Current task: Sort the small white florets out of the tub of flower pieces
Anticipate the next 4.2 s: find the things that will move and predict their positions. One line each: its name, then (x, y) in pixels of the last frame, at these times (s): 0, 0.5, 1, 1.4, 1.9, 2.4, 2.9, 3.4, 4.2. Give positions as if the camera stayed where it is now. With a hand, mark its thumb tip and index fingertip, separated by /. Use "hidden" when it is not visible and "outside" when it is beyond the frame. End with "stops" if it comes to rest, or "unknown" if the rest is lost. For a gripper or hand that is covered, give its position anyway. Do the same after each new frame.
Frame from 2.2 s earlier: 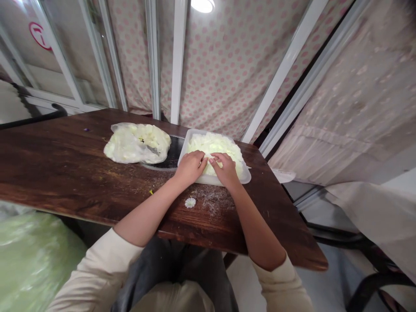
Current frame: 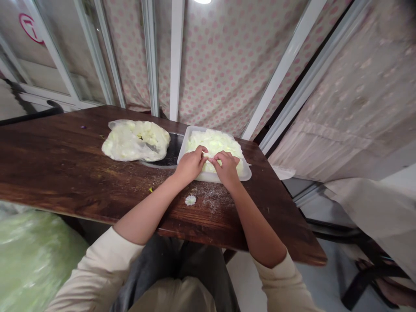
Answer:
small white floret: (207, 155) (209, 156) (208, 157) (208, 157) (209, 157) (213, 161) (217, 161) (215, 159) (213, 157)
left hand: (206, 158)/(207, 153) (208, 159)/(208, 154) (208, 159)/(208, 155) (208, 159)/(207, 154) (207, 159)/(207, 154) (211, 164)/(212, 162) (217, 165)/(216, 165) (214, 161)/(212, 162) (213, 158)/(210, 159)
right hand: (210, 157)/(213, 164) (210, 158)/(208, 161) (210, 157)/(213, 164) (210, 156)/(215, 164) (208, 158)/(216, 166) (210, 161)/(215, 166) (216, 160)/(220, 167) (217, 157)/(219, 163) (221, 150)/(219, 157)

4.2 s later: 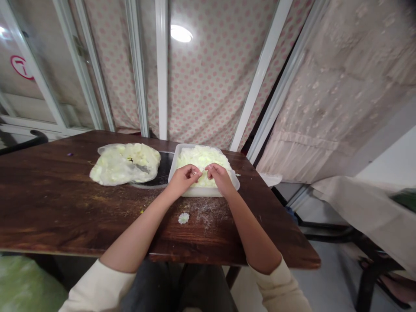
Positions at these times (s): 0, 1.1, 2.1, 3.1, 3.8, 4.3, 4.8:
left hand: (202, 174)/(200, 175) (192, 166)/(191, 172) (204, 176)/(198, 179) (203, 175)/(199, 176) (202, 175)/(199, 171) stops
right hand: (209, 166)/(207, 172) (207, 168)/(205, 168) (203, 172)/(207, 176) (204, 171)/(213, 176) (203, 172)/(205, 176) stops

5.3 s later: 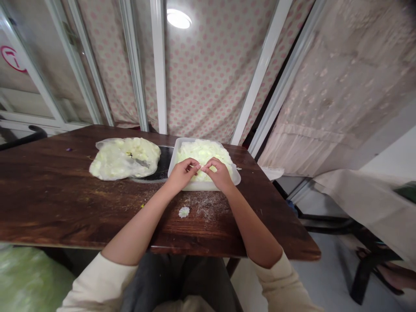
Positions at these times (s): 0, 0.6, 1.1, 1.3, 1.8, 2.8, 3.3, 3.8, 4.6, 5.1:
small white scalloped floret: (184, 211) (184, 211) (184, 211) (184, 211) (184, 211) (184, 211) (184, 211) (184, 211) (183, 209) (194, 190)
left hand: (200, 167)/(199, 168) (200, 167)/(199, 171) (196, 165)/(194, 163) (196, 166)/(195, 160) (198, 167)/(192, 168) (203, 174)/(196, 174) (199, 168)/(195, 167) (190, 162)/(183, 162) (190, 166)/(191, 169) (191, 163)/(184, 172)
right hand: (201, 167)/(207, 172) (199, 170)/(207, 174) (206, 163)/(208, 168) (208, 162)/(211, 169) (210, 160)/(214, 170) (212, 158)/(216, 168) (207, 162)/(207, 165) (174, 213)/(183, 209) (179, 216)/(185, 213) (189, 183)/(196, 192)

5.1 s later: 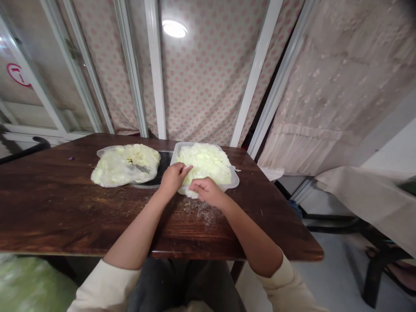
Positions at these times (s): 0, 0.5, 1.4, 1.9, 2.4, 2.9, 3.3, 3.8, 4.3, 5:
left hand: (190, 167)/(183, 176) (191, 168)/(183, 177) (199, 181)/(204, 176) (195, 176)/(196, 177) (192, 173)/(189, 172) (191, 173)/(192, 161) (194, 174)/(194, 168) (196, 177)/(198, 177) (201, 182)/(203, 175) (198, 177)/(200, 179)
right hand: (187, 187)/(195, 195) (211, 164)/(216, 172) (212, 162)/(219, 173) (209, 164)/(217, 174) (208, 165)/(216, 176) (206, 166)/(215, 178) (205, 167)/(214, 178) (245, 159)/(242, 158) (228, 178)/(229, 169) (230, 178)/(230, 168)

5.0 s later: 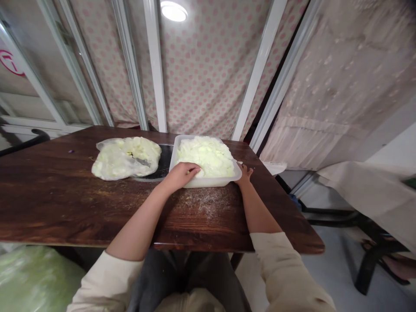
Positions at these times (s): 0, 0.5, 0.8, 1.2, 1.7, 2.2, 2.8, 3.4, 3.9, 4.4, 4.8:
small white floret: (240, 163) (240, 163) (240, 163) (239, 163) (240, 162) (239, 163) (240, 163) (240, 165) (247, 152) hidden hidden
left hand: (200, 170)/(202, 173) (199, 167)/(197, 171) (199, 167)/(194, 174) (198, 167)/(197, 172) (195, 166)/(198, 167) (197, 169)/(198, 169) (198, 169)/(198, 170) (198, 170)/(199, 168) (196, 167)/(194, 167) (194, 166)/(195, 159) (194, 165)/(194, 159)
right hand: (232, 172)/(233, 162) (230, 173)/(232, 163) (230, 173)/(231, 164) (235, 168)/(235, 166) (233, 171)/(234, 163) (233, 171)/(234, 164) (233, 172)/(234, 164) (232, 171)/(233, 165) (249, 152)/(246, 152) (221, 159)/(214, 153) (223, 157)/(217, 152)

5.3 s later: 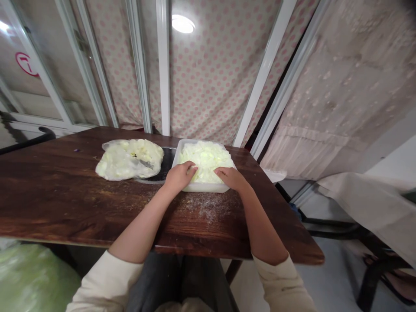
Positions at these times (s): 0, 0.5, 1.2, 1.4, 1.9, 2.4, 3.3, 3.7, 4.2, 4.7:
left hand: (197, 168)/(195, 167) (201, 174)/(197, 176) (202, 175)/(196, 178) (202, 175)/(196, 178) (202, 177)/(193, 184) (194, 178)/(196, 183) (197, 169)/(194, 172) (197, 168)/(195, 172) (177, 153)/(177, 147) (152, 169)/(143, 168)
right hand: (216, 171)/(213, 174) (213, 175)/(212, 176) (212, 177)/(217, 183) (212, 177)/(216, 183) (211, 176)/(216, 183) (215, 179)/(213, 180) (221, 169)/(220, 173) (222, 167)/(220, 166) (219, 166)/(224, 152) (226, 163)/(225, 150)

